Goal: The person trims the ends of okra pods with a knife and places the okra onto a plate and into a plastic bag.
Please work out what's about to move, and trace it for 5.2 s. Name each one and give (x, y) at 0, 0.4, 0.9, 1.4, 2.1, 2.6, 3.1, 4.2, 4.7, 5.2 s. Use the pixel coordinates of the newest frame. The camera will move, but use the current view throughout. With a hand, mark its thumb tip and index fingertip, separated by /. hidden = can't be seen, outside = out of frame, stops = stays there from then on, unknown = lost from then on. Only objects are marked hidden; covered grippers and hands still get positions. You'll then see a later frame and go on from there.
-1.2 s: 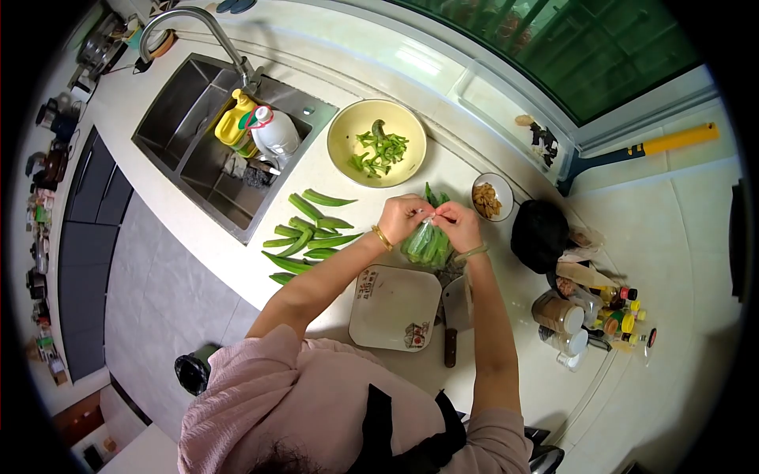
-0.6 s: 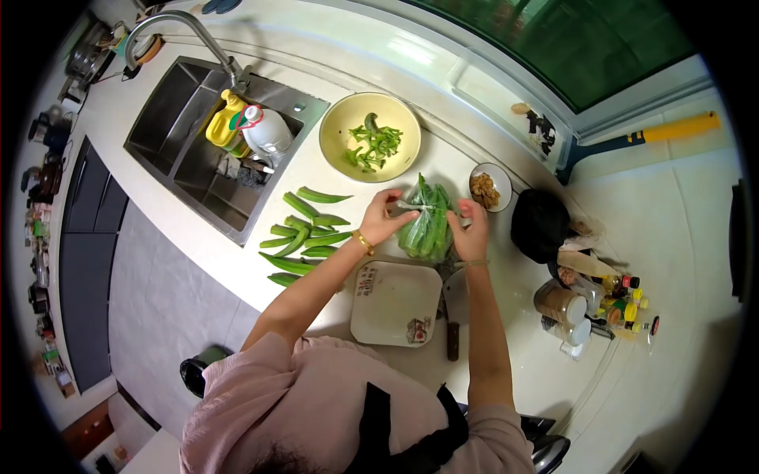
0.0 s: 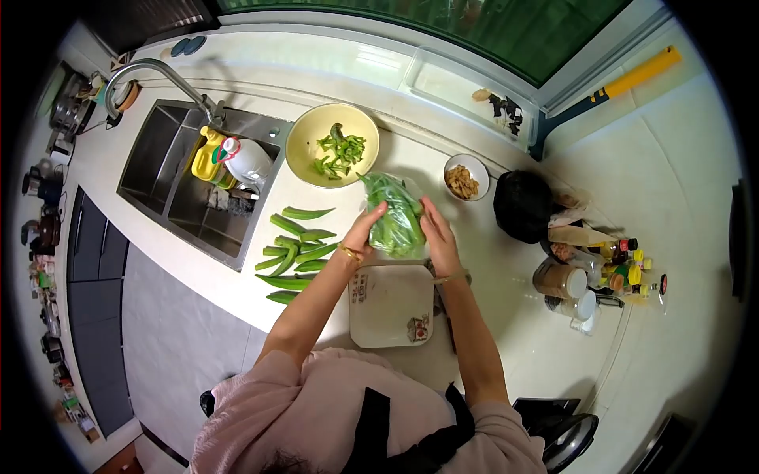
clear plastic bag of okra: (395, 217) (335, 251) (216, 335) (201, 366) (164, 375) (178, 376) (192, 364) (200, 399) (197, 403) (197, 394)
bunch of long okra pods: (286, 282) (286, 282) (286, 282) (286, 282) (287, 282) (290, 269) (356, 284) (384, 312) stops
handful of okra pods: (289, 226) (289, 226) (289, 226) (289, 226) (289, 226) (289, 226) (289, 226) (288, 232) (271, 256) (341, 239)
left hand: (385, 205)/(394, 202) (292, 238)/(324, 226) (189, 351)/(204, 315) (182, 379)/(186, 352) (150, 385)/(153, 366) (164, 389)/(167, 366) (173, 375)/(180, 351) (186, 413)/(186, 389) (186, 419)/(185, 395) (185, 411)/(184, 387)
right hand: (422, 219)/(427, 201) (453, 279)/(451, 270) (425, 312)/(427, 329) (357, 324)/(364, 329) (299, 295)/(280, 264) (291, 274)/(280, 265) (349, 303)/(360, 284) (296, 243)/(291, 217) (268, 263)/(257, 256) (327, 270)/(325, 250)

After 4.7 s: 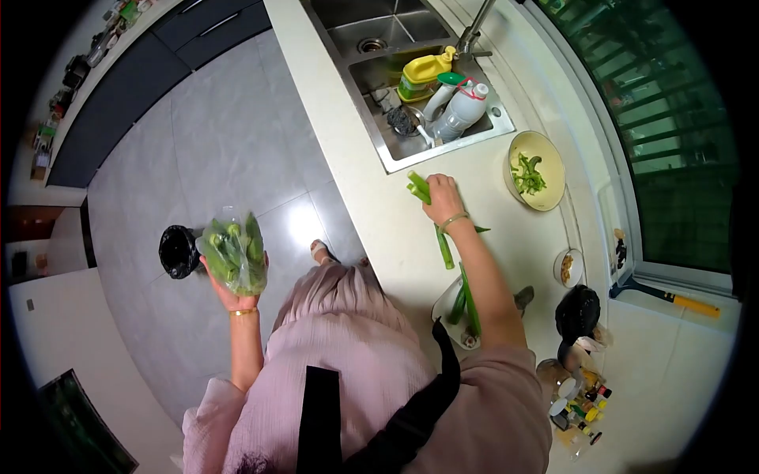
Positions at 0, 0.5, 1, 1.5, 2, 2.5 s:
clear plastic bag of okra: (234, 252) (240, 241) (263, 243) (255, 251) (285, 255) (289, 263)
handful of okra pods: (423, 190) (491, 233) (483, 295) (493, 306) stops
bunch of three okra pods: (448, 241) (448, 241) (448, 241) (442, 226) (466, 299) (458, 297)
left hand: (200, 258)/(226, 231) (205, 248)/(231, 222) (223, 241)/(259, 218) (219, 254)/(248, 230) (248, 253)/(281, 233) (245, 260)/(287, 237)
right hand: (429, 196)/(430, 182) (485, 248)/(498, 235) (474, 297)/(502, 278) (451, 241)/(452, 226) (482, 326)/(502, 320) (479, 361)/(491, 361)

